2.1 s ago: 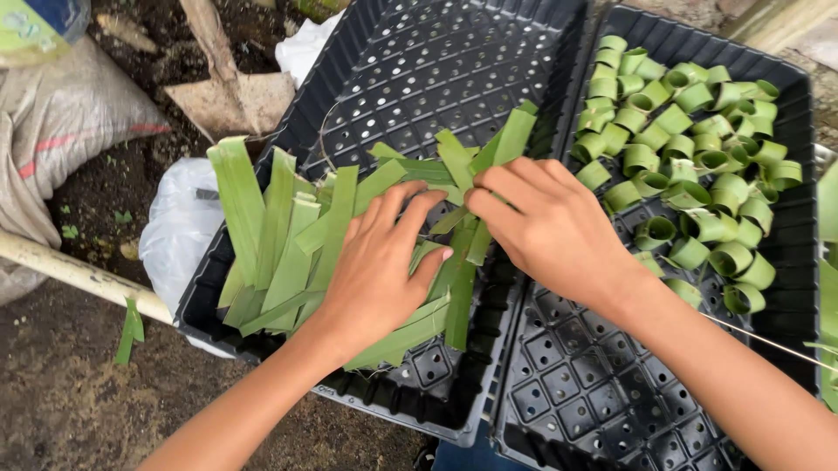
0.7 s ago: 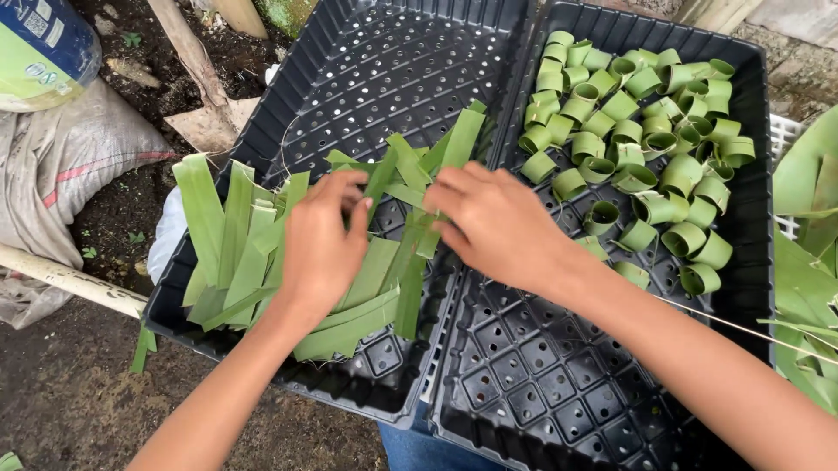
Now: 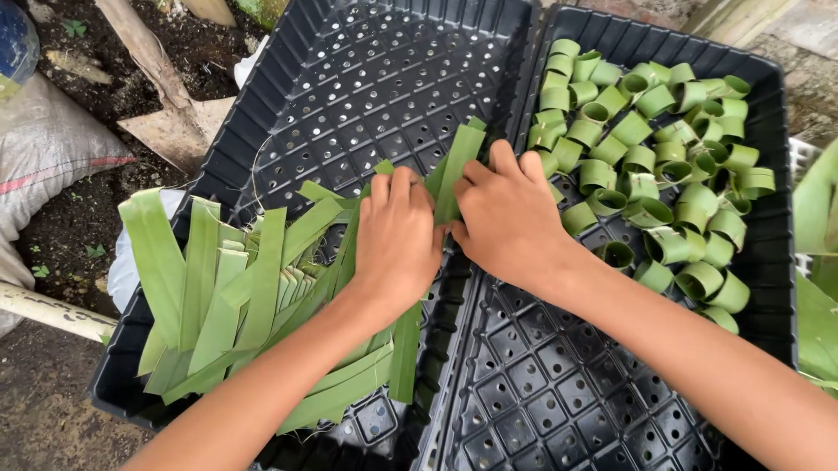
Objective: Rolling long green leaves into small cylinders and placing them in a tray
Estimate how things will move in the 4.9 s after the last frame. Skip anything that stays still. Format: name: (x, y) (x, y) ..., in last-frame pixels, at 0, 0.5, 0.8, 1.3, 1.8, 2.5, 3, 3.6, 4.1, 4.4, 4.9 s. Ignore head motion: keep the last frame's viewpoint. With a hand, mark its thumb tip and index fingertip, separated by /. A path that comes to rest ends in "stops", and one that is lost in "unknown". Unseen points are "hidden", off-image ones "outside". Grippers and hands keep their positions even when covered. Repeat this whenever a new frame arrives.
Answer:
broad green leaf strip: (456, 173) (497, 125) (593, 283) (654, 356) (609, 369) (630, 339) (450, 240) (413, 235) (413, 235) hidden hidden
long dark green leaf strip: hidden hidden (349, 262) (349, 262) (349, 262) (349, 262) (349, 262) (349, 262) (321, 303) (311, 280) (282, 248)
left hand: (435, 233)/(422, 223) (416, 215)/(424, 218) (553, 352)/(513, 357) (607, 379)/(602, 390) (601, 331)/(598, 314) (628, 388)/(626, 377) (433, 270)/(413, 282) (298, 370)/(279, 323) (273, 329)/(272, 320) (240, 306)/(245, 291) (298, 340)/(287, 315)
right hand: (458, 228)/(471, 204) (492, 169)/(506, 207) (597, 240)/(593, 281) (659, 329)/(645, 347) (640, 408)/(632, 412) (637, 346)/(633, 349) (573, 338)/(559, 343) (339, 351)/(328, 330) (335, 332)/(327, 302) (354, 297)/(357, 295) (377, 286)/(373, 282)

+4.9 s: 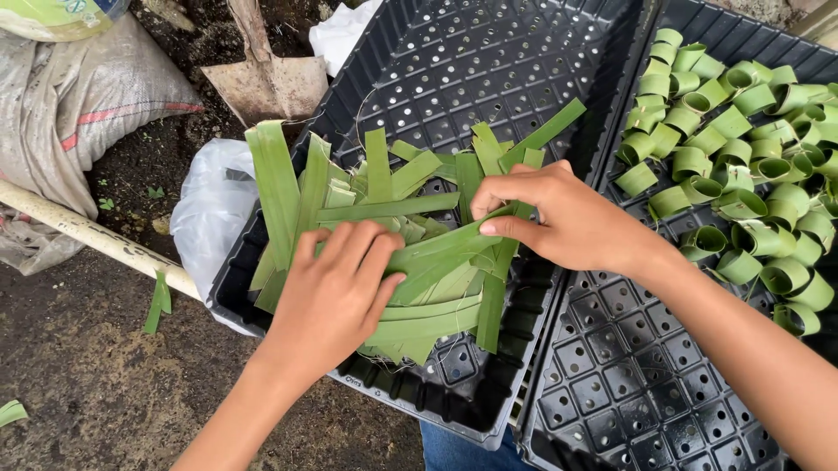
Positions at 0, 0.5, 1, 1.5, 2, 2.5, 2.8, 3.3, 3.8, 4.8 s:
green leaf strip with yellow spot: hidden (416, 244) (434, 208) (428, 212) (428, 194) (672, 296) (764, 352) outside (786, 369) (753, 348)
split green leaf strip: (469, 183) (469, 183) (469, 183) (469, 190) (529, 145) outside outside outside stops
left hand: (398, 276)/(393, 250) (405, 247)/(400, 237) (444, 219)/(442, 223) (429, 223)/(443, 217) (437, 197)/(448, 192) (676, 305)/(671, 318) (774, 350)/(773, 357) (834, 384)/(826, 400) (748, 345)/(759, 354) (719, 340)/(728, 338)
right hand: (482, 233)/(479, 229) (434, 252)/(441, 253) (498, 178)/(482, 159) (463, 225)/(495, 216) (518, 150)/(539, 182) outside outside outside outside (819, 359)/(812, 318)

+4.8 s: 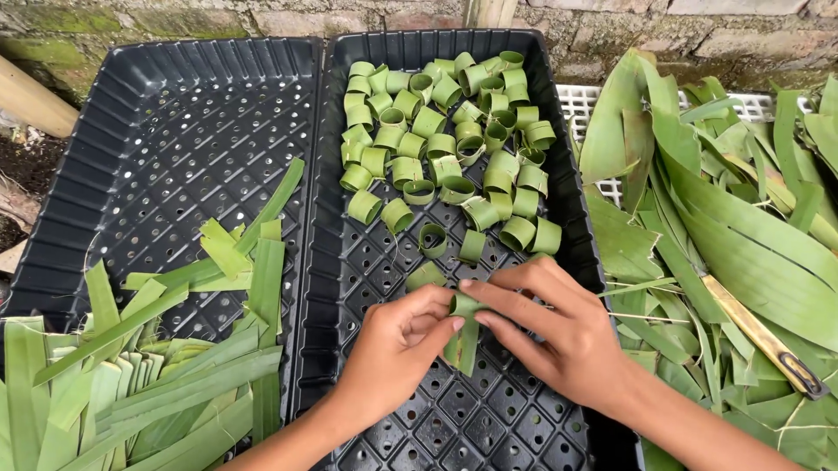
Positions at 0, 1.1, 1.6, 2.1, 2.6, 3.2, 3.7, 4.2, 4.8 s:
green leaf strip with yellow spot: (465, 324) (460, 308) (476, 291) (471, 301) (468, 299) (468, 299) (472, 299) (444, 295) (437, 293)
left hand: (461, 322)/(468, 315) (450, 310)/(464, 285) (464, 334)/(452, 300) (461, 331)/(468, 322) (458, 323)/(460, 317) (458, 323)/(459, 318) (464, 322)/(471, 313) (441, 302)/(445, 297) (433, 298)/(423, 310)
right hand: (486, 319)/(467, 284) (469, 331)/(482, 310) (494, 306)/(498, 312) (486, 306)/(492, 323) (484, 312)/(480, 320) (480, 314)/(479, 320) (482, 312)/(485, 320) (495, 300)/(498, 282) (514, 303)/(506, 298)

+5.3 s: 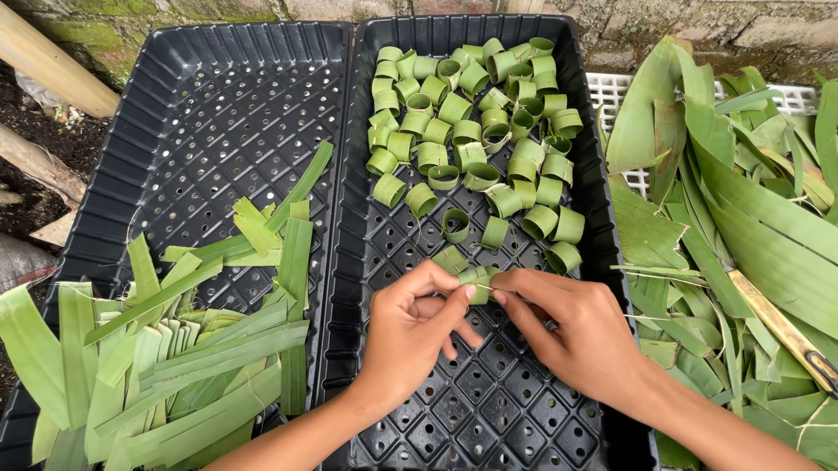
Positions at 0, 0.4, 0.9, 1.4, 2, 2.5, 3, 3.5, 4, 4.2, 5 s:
green leaf strip with yellow spot: (475, 284) (475, 284) (493, 280) (513, 264) (498, 270) stops
thin wooden skewer: (576, 305) (581, 309) (588, 311) (610, 297) (612, 299) (604, 308) (596, 308) (597, 309) (595, 306) (597, 307) (596, 300)
left hand: (471, 293)/(459, 304) (472, 292)/(463, 305) (497, 303)/(483, 321) (518, 287)/(507, 298) (487, 265)/(492, 273) (483, 267)/(490, 281) (477, 269)/(485, 286) (479, 271)/(490, 283) (485, 271)/(492, 287) (484, 273)/(494, 283) (490, 279)/(501, 283)
right hand: (501, 298)/(491, 292) (508, 305)/(497, 299) (515, 307)/(519, 316) (536, 278)/(539, 295) (522, 274)/(518, 281) (514, 284)/(523, 302) (511, 287)/(515, 299) (512, 283)/(515, 297) (517, 279)/(517, 296) (515, 282)/(520, 297) (516, 278)/(509, 297)

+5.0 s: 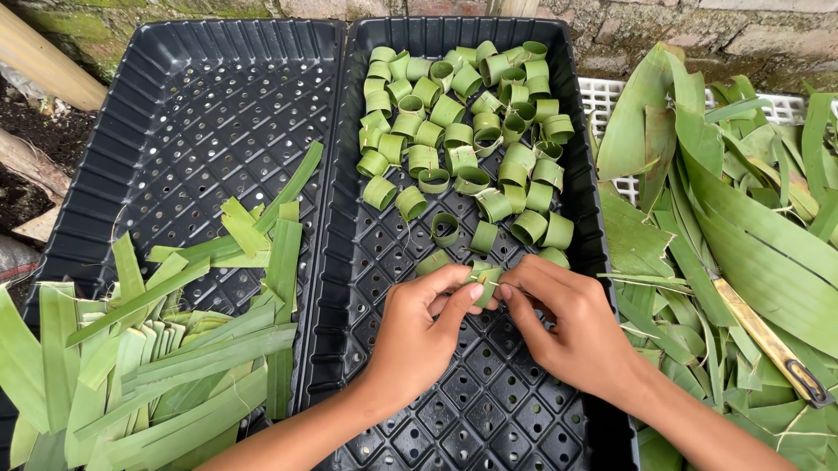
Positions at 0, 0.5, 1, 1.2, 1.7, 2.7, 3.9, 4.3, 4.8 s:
tapered green leaf strip: hidden hidden hidden hidden hidden (241, 343) (252, 271) (441, 272) (468, 303)
thin wooden skewer: (583, 311) (585, 312) (588, 309) (587, 310) (588, 306) (635, 310) stops
left hand: (479, 287)/(490, 291) (500, 308)/(490, 320) (483, 282)/(484, 292) (477, 287)/(477, 272) (449, 282)/(455, 259) (221, 369)/(220, 340) (224, 278)/(198, 237) (434, 268)/(443, 278) (451, 275)/(469, 276)
right hand: (505, 287)/(497, 305) (511, 292)/(520, 312) (530, 283)/(539, 308) (527, 287)/(520, 296) (518, 305)/(527, 300) (274, 354)/(258, 329) (270, 284)/(263, 301) (461, 256)/(453, 224) (481, 281)/(475, 282)

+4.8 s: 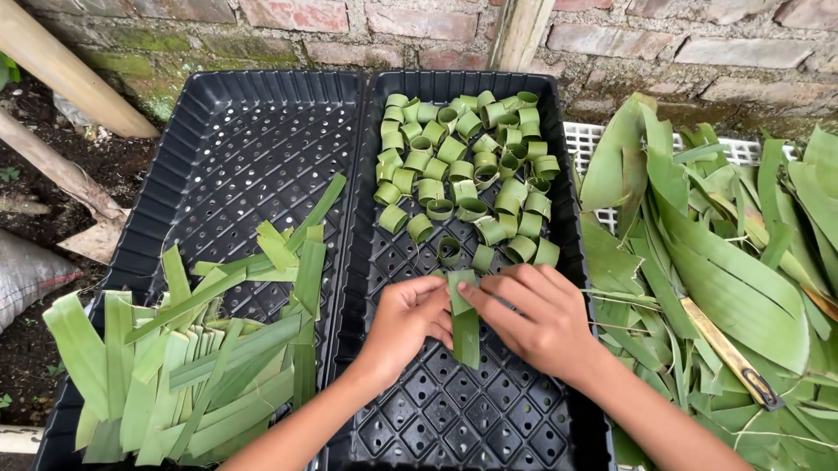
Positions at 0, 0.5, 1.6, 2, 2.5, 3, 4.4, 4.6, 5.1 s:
tapered green leaf strip: (463, 314) (468, 313) (462, 310) (451, 293) (456, 296) (460, 288) (473, 285) (472, 285) (465, 282)
left hand: (450, 290)/(466, 291) (465, 309)/(472, 299) (450, 298)/(464, 281) (442, 287)/(451, 274) (450, 291)/(455, 282) (453, 296)/(460, 279) (468, 302)/(472, 296) (468, 301)/(466, 304) (466, 300)/(467, 294)
right hand: (473, 294)/(469, 295) (479, 301)/(470, 282) (470, 306)/(462, 280) (451, 340)/(460, 287) (459, 329)/(465, 317) (473, 301)/(478, 298) (484, 301)/(495, 289) (482, 299)/(492, 292) (479, 300)/(484, 287)

